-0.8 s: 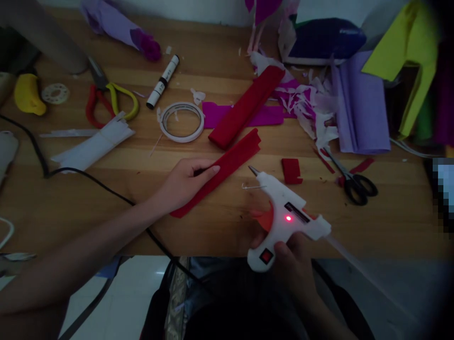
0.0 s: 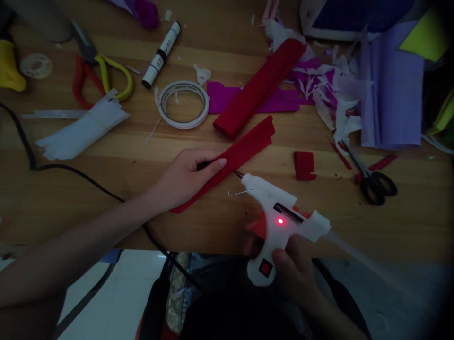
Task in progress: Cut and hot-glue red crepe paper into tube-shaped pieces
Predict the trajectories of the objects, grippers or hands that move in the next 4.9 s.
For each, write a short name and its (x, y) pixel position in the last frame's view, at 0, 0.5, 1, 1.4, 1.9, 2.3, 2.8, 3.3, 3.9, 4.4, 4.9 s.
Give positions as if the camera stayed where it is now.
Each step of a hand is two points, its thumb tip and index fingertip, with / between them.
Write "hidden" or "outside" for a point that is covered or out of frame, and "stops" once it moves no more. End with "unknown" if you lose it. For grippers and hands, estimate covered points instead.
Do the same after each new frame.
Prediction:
white hot glue gun: (279, 215) (285, 211) (289, 208) (289, 207) (290, 204) (292, 206) (297, 201) (305, 196) (312, 188) (314, 184) (321, 181)
right hand: (273, 249)/(245, 233) (277, 245)/(252, 233) (280, 239)/(257, 233) (279, 239)/(259, 234) (279, 236)/(260, 232) (283, 236)/(264, 234) (287, 230)/(268, 228) (290, 220)/(273, 220) (297, 210)/(281, 213) (300, 205)/(282, 208) (308, 203)/(286, 205)

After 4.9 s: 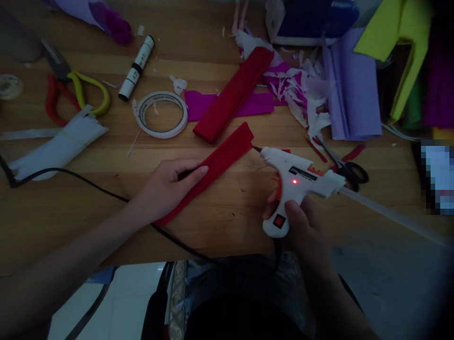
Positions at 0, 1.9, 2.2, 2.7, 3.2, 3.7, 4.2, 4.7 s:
long red crepe paper tube: (208, 171) (147, 127) (158, 139) (177, 148) (178, 158) (181, 162) (184, 166) (186, 169)
white hot glue gun: (295, 177) hidden (215, 55) stops
left hand: (215, 168)/(219, 172) (137, 116)/(164, 121) (149, 130)/(174, 144) (169, 142)/(189, 141) (172, 144)/(190, 142) (179, 152)/(197, 152) (183, 154)/(200, 159) (186, 158)/(199, 168)

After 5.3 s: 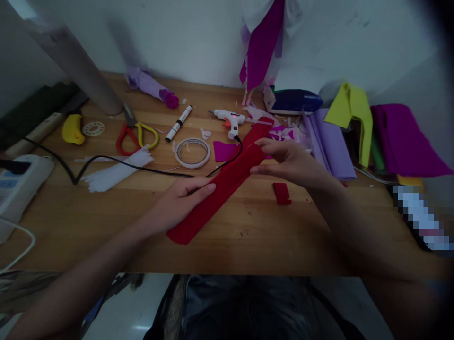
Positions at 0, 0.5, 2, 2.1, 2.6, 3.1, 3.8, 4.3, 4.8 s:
long red crepe paper tube: (216, 193) (218, 195) (234, 177) (236, 166) (260, 168) (258, 170) (254, 181) (256, 189) (266, 198)
left hand: (219, 186)/(219, 202) (221, 187)/(220, 201) (219, 197)/(218, 181) (208, 181)/(203, 163) (211, 175)/(201, 171) (204, 177)/(197, 165) (209, 183)/(214, 178) unknown
right hand: (249, 174)/(249, 171) (247, 186)/(242, 174) (245, 184)/(242, 171) (252, 173)/(253, 163) (279, 177)/(284, 173) (277, 179)/(280, 174) (278, 190)/(278, 175) (282, 194)/(283, 185) (301, 217)/(300, 210)

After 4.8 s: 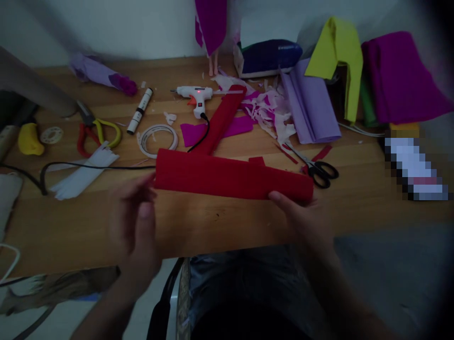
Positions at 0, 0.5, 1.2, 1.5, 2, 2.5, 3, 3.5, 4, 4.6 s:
long red crepe paper tube: (233, 178) (203, 205) (210, 209) (213, 206) (216, 194) (225, 182) (218, 187) (219, 189) (219, 189) (221, 193)
left hand: (147, 198)/(148, 179) (201, 200)/(210, 195) (209, 190)/(218, 203) (234, 200)/(238, 218) (241, 204)/(250, 217) (239, 208)/(252, 197) (225, 212)/(241, 217) (221, 210)/(232, 213) (219, 210)/(231, 215) (225, 212)/(228, 225)
right hand: (267, 191)/(268, 183) (256, 234)/(246, 220) (283, 243)/(251, 227) (290, 249)/(255, 242) (293, 232)/(244, 245) (291, 223)/(237, 225) (288, 232)/(237, 239) (286, 234)/(238, 239) (289, 236)/(248, 246) (285, 238)/(246, 242)

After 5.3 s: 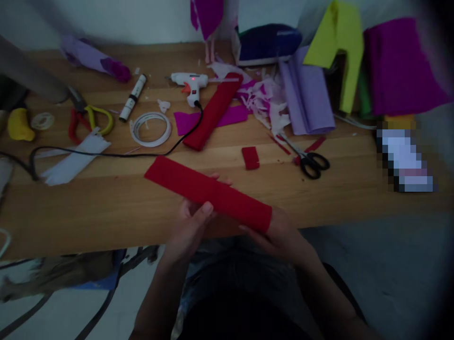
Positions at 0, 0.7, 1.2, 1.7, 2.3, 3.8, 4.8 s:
long red crepe paper tube: (210, 194) (187, 196) (178, 190) (181, 191) (187, 192) (146, 151) (232, 177)
black-handled scissors: (305, 159) (306, 159) (339, 162) (286, 222) (263, 203) (230, 207) hidden
left hand: (212, 199)/(215, 179) (163, 171)/(169, 173) (149, 166)/(161, 165) unknown
right hand: (241, 230)/(234, 224) (307, 169)/(315, 165) (336, 175)/(343, 162) (305, 238)/(300, 224) (267, 208)/(274, 204) (234, 214)/(237, 207) unknown

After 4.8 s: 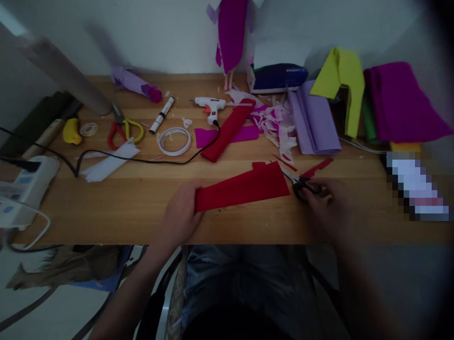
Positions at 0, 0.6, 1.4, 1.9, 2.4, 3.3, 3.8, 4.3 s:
long red crepe paper tube: (243, 188) (254, 197) (251, 195) (246, 199) (252, 206) (248, 215) (250, 218) (249, 201)
left hand: (197, 205)/(204, 189) (204, 207)/(213, 189) (194, 195)/(194, 198) (192, 198)/(196, 207) unknown

